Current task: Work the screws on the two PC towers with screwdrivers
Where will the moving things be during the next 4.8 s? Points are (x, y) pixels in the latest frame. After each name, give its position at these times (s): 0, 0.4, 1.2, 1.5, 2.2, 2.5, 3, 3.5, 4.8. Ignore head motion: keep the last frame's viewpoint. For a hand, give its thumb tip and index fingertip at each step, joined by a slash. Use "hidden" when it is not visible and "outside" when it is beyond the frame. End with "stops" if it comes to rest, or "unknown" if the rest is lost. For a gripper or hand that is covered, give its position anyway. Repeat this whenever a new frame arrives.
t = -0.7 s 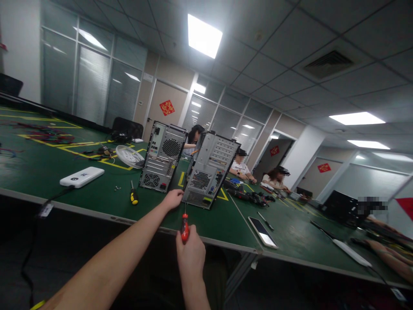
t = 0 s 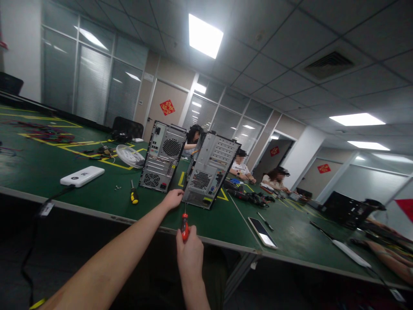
right hand: (181, 231)/(183, 235) (182, 231)/(183, 235) (185, 231)/(185, 232) (183, 233)/(185, 237) (183, 232)/(184, 236) (184, 230)/(185, 235) (183, 231)/(185, 234) (185, 226)/(188, 226) (185, 222)/(187, 223)

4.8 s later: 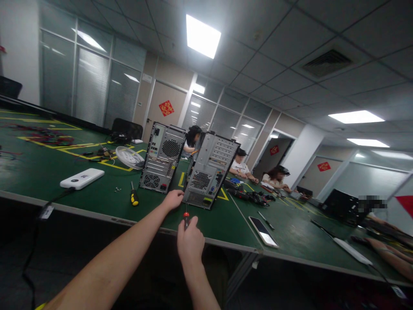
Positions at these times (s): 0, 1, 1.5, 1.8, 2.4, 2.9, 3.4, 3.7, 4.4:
red-handled screwdriver: (187, 220) (189, 215) (187, 214) (186, 217) (187, 218) (189, 217) (238, 241) (237, 226) (226, 211)
right hand: (185, 222)/(187, 224) (186, 225)/(186, 218) (185, 223)/(185, 219) (185, 221)/(187, 219) (187, 220)/(187, 220) (188, 221)/(189, 219) (236, 244)/(238, 247) (236, 228)/(239, 229) (223, 205)/(225, 206)

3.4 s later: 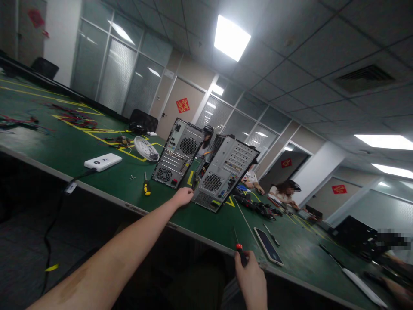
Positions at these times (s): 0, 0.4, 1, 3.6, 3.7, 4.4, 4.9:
red-handled screwdriver: (240, 250) (241, 234) (232, 218) hidden hidden (247, 223) (247, 223)
larger PC tower with green latch: (223, 173) (223, 173) (221, 176) (239, 183) (242, 183) stops
left hand: (192, 194)/(195, 194) (194, 195)/(194, 194) (193, 196)/(195, 191) (207, 210)/(210, 196) (206, 209)/(208, 195) (161, 153)/(162, 154) (163, 155)/(161, 156)
right hand: (238, 253)/(240, 256) (240, 237)/(242, 238) (229, 210)/(231, 212) (245, 200)/(248, 196) (246, 202)/(249, 199) (181, 179)/(184, 176) unknown

